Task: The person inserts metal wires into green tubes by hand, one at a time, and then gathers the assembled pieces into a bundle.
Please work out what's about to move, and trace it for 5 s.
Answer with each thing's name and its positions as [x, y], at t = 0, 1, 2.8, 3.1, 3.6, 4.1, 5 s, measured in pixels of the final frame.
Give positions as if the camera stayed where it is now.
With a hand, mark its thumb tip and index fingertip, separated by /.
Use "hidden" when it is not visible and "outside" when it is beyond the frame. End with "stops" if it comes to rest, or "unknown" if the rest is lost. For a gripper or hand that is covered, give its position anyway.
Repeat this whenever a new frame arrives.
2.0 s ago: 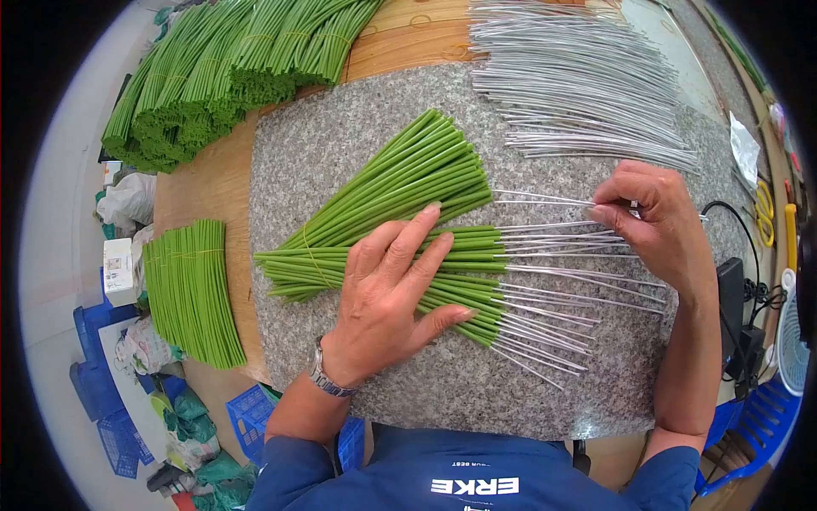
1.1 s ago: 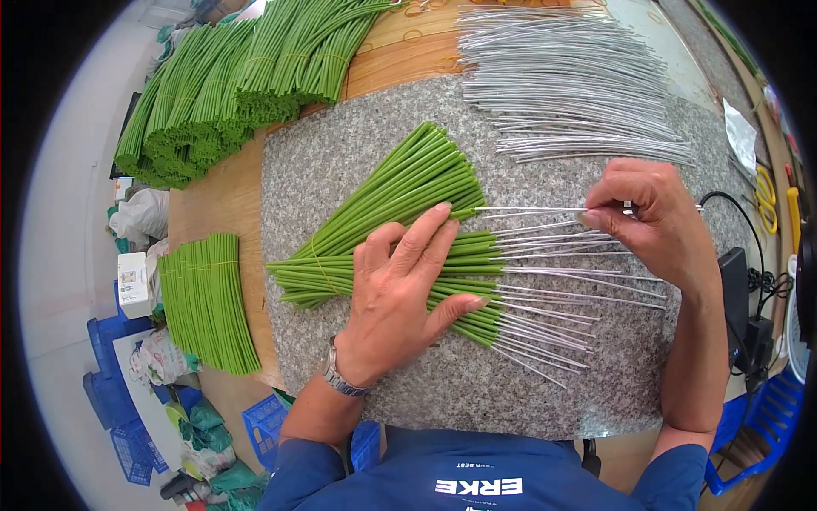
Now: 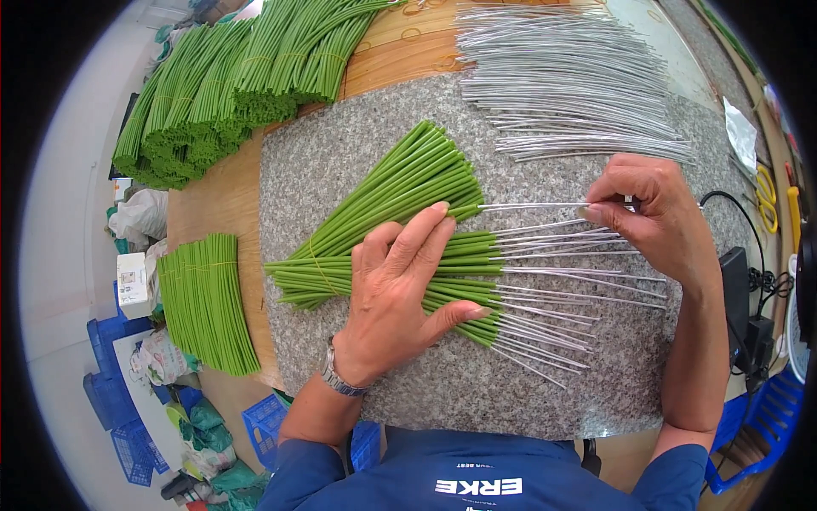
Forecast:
thin silver metal wire: [587, 204] [539, 221] [575, 186] [575, 186] [575, 186] hidden hidden
thin silver metal wire: hidden hidden hidden [601, 158] [602, 177] [595, 208] [594, 205]
left hand: [482, 317]/[444, 222] [482, 325]/[453, 238] stops
right hand: [587, 214]/[598, 205] [544, 229]/[545, 216] [572, 179]/[568, 165] [578, 164]/[584, 157] [580, 172]/[583, 170] [579, 214]/[566, 207] [572, 218]/[565, 211]

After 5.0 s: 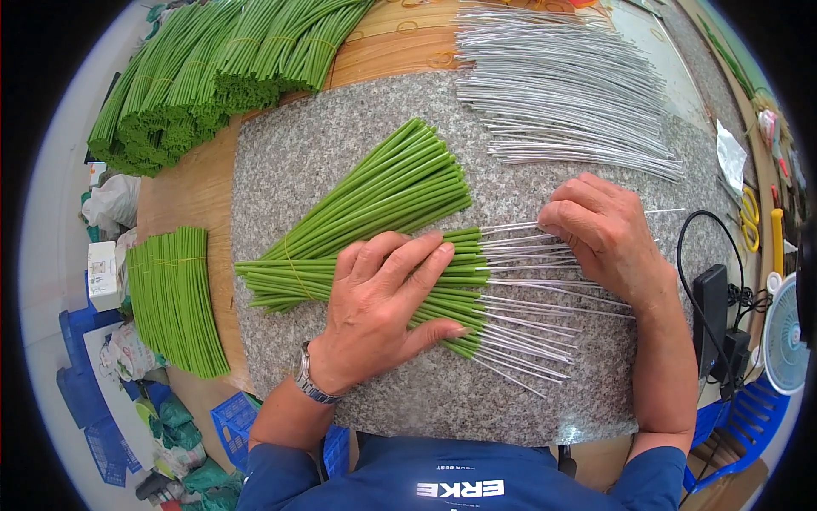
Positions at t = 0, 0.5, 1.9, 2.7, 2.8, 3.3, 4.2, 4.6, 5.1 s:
thin silver metal wire: [583, 217] [572, 225] [566, 220] [566, 220] [566, 220] [566, 220] hidden hidden hidden
thin silver metal wire: hidden hidden [584, 158] [579, 208] [580, 207] [580, 210] [569, 232] [572, 243] [572, 243]
thin silver metal wire: hidden hidden hidden hidden hidden hidden [585, 188] [583, 190] [577, 207]
right hand: [559, 228]/[553, 221] [529, 236]/[522, 230] [584, 161]/[583, 147] [579, 217]/[561, 203] [582, 218]/[566, 203] [571, 213]/[566, 207] [512, 251]/[504, 240] [566, 190]/[574, 184] [568, 206]/[568, 202]

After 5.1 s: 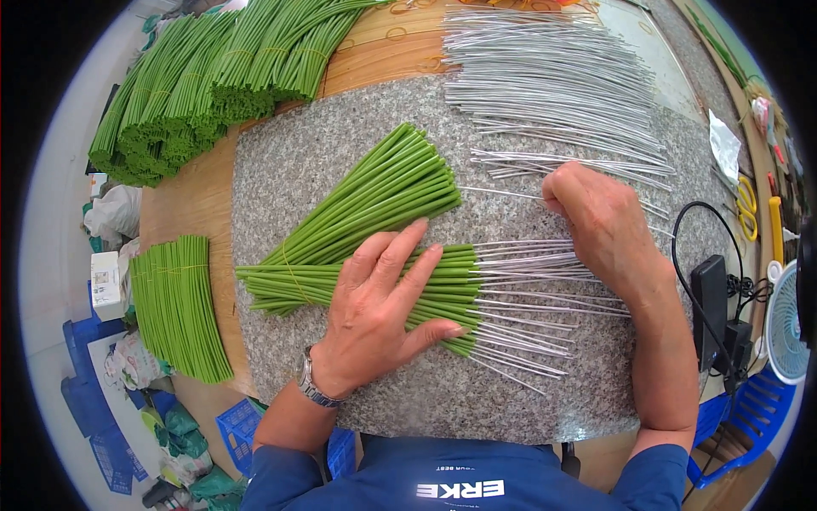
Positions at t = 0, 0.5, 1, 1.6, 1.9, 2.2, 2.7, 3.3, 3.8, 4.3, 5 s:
thin silver metal wire: [568, 203] [568, 212] [568, 215] [564, 229] stops
thin silver metal wire: hidden hidden hidden [580, 179] [575, 174] [570, 191] [565, 200] [566, 202] [567, 202] [563, 205] [563, 191]
right hand: [559, 203]/[558, 199] [554, 216]/[544, 207] [551, 221]/[536, 214] [563, 182]/[574, 174] [571, 174]/[574, 171] [563, 195]/[565, 186] [558, 204]/[560, 202] [562, 207]/[569, 206] [564, 207]/[567, 204] [558, 209]/[563, 210] [573, 209]/[559, 202]

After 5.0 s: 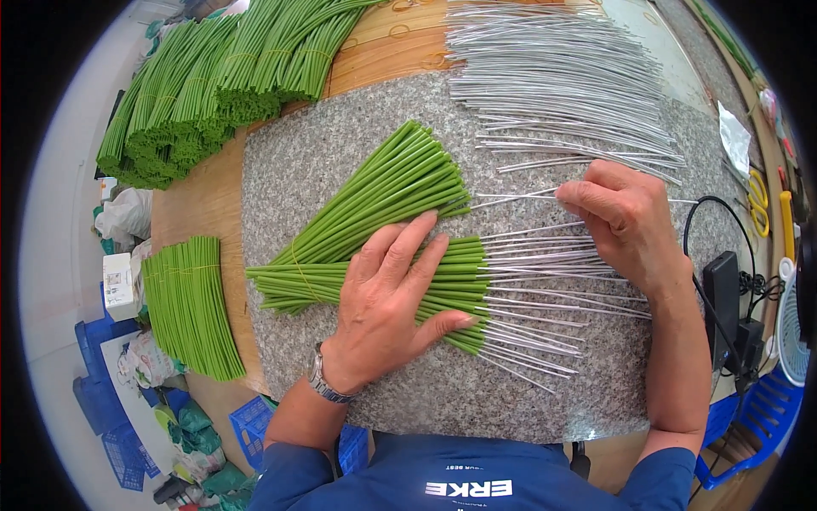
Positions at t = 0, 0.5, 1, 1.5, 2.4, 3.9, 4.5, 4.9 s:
thin silver metal wire: [572, 187] [569, 187] [557, 191] [566, 221] [573, 227] [573, 227] [573, 227] hidden
thin silver metal wire: [581, 198] [578, 200] [567, 201] [568, 227] [576, 239] hidden hidden hidden
thin silver metal wire: hidden hidden hidden hidden [581, 161] [575, 194] stops
right hand: [583, 204]/[568, 197] [578, 208]/[563, 200] [554, 213]/[533, 204] [542, 219]/[537, 214] [572, 168]/[576, 163] [574, 199]/[568, 191] stops

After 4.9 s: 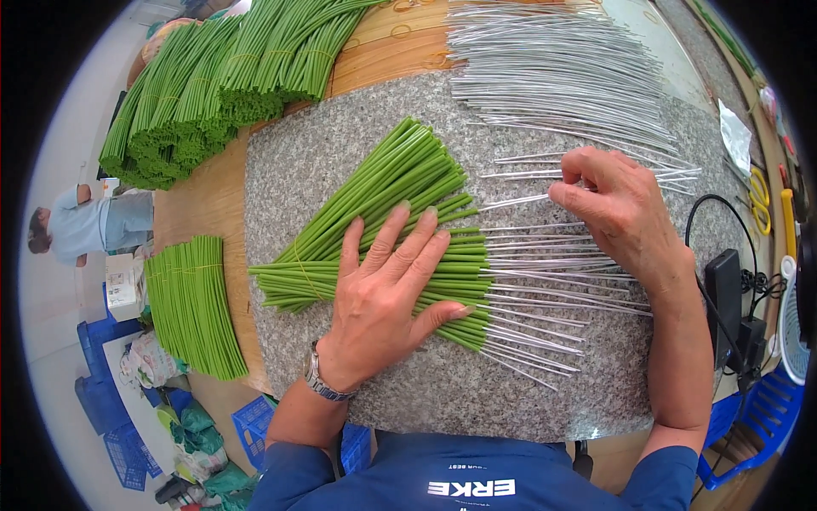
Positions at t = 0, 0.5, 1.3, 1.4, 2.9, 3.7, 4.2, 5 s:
thin silver metal wire: [581, 189] [575, 189] [572, 207] [572, 207] hidden hidden hidden hidden
thin silver metal wire: hidden hidden [573, 195] [572, 195] [583, 205] [573, 200] [553, 196] [574, 224]
right hand: [573, 202]/[567, 194] [561, 195]/[557, 189] [569, 203]/[550, 192] [570, 203]/[551, 192] [569, 214]/[553, 204] [568, 206]/[563, 197] [529, 206]/[522, 194] [509, 225]/[508, 211]

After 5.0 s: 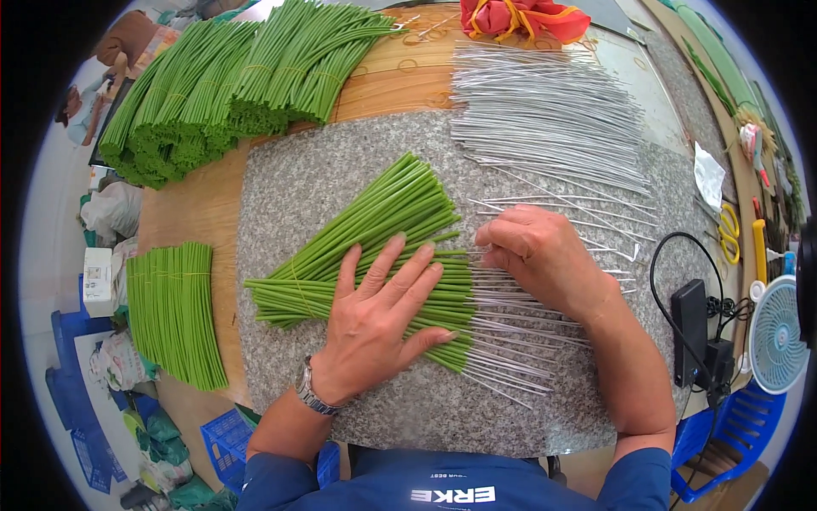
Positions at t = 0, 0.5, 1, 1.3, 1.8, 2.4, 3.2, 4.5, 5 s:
thin silver metal wire: hidden [560, 221] [552, 217] [555, 227] [556, 229] [543, 253] [542, 252] hidden hidden
small bunch of silver wires: hidden hidden hidden hidden hidden hidden [528, 192] [631, 168] [671, 214]
left hand: [448, 336]/[436, 268] [446, 339]/[434, 269] [447, 339]/[436, 267] [448, 339]/[436, 266] [447, 338]/[435, 266] [450, 340]/[436, 266] [442, 338]/[430, 268] [561, 316]/[570, 258] [589, 277]/[583, 274]
right hand: [489, 257]/[489, 244] [530, 225]/[540, 218] [530, 218]/[526, 214] [531, 229]/[529, 225] [534, 229]/[527, 224] [493, 257]/[478, 251] [518, 188]/[527, 185] [638, 124]/[614, 100] [735, 130]/[724, 125]

